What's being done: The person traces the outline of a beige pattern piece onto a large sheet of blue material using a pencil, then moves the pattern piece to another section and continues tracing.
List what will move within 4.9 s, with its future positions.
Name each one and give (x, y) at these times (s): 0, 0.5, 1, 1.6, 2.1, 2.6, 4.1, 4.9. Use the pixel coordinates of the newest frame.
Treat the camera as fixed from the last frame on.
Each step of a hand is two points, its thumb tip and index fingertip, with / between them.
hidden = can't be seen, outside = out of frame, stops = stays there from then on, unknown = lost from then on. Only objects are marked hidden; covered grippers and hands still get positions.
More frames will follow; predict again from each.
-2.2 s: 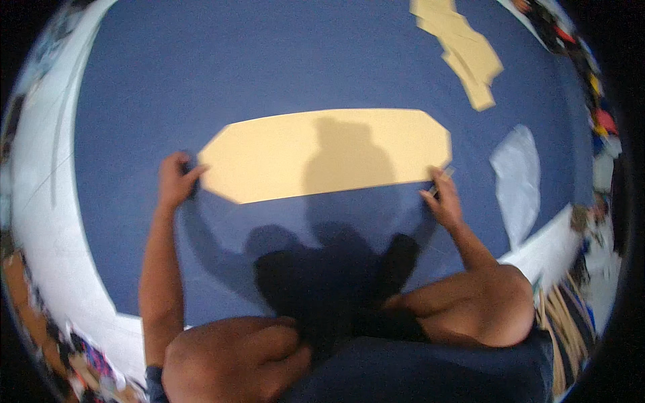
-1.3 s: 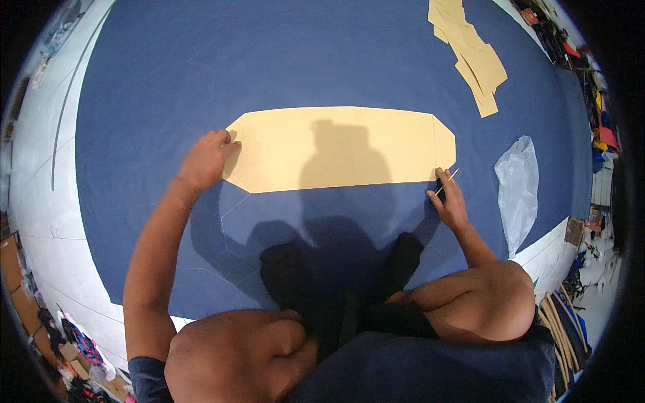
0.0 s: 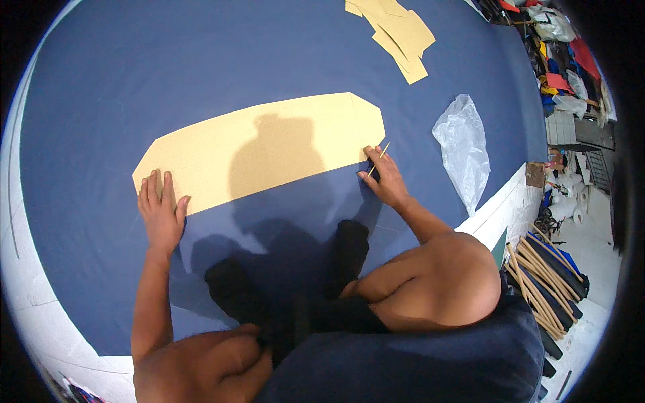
pencil: (379, 159) (382, 155) (198, 147) (176, 216) (147, 210) (140, 172) (183, 133) (273, 106)
left hand: (183, 198)/(168, 172) (198, 198)/(191, 183) (226, 197)/(195, 181) (226, 202)/(213, 186) (227, 202)/(208, 185) (225, 199)/(203, 180) (221, 203)/(194, 167) (216, 198)/(229, 147)
right hand: (362, 176)/(369, 149) (374, 172)/(372, 152) (200, 149)/(199, 142) (178, 218)/(178, 212) (147, 210)/(149, 205) (136, 177)/(139, 170) (179, 135)/(182, 129) (264, 106)/(267, 104)

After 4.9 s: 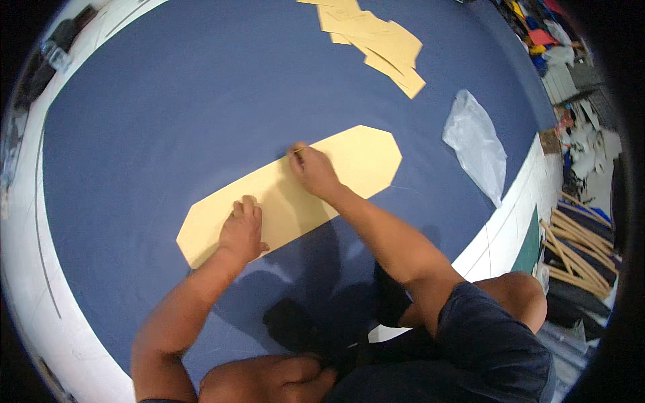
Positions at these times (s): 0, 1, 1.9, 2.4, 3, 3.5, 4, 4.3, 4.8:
pencil: (297, 154) (312, 145) (366, 123) (370, 128) (389, 133) (394, 134) (390, 138) (403, 160) (401, 163)
left hand: (263, 245)/(266, 199) (300, 223)/(302, 193) (301, 209)/(327, 177) (330, 207)/(333, 169) (328, 190)/(355, 166) (359, 199)/(368, 165) (366, 189)/(377, 159) (365, 185)/(379, 162) (363, 184)/(381, 164)
right hand: (289, 156)/(292, 152) (308, 147)/(308, 144) (364, 123)/(363, 124) (366, 128)/(364, 126) (387, 134)/(385, 132) (392, 134)/(391, 133) (392, 141)/(391, 138) (400, 162)/(401, 158) (400, 167)/(401, 162)

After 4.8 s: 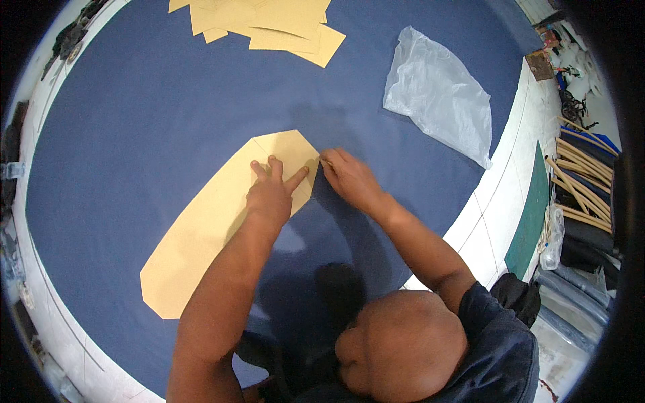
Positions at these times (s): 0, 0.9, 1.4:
pencil: (326, 161) (324, 154) (339, 176)
left hand: (288, 198)/(306, 167) (286, 198)/(306, 166) (254, 238)/(237, 216)

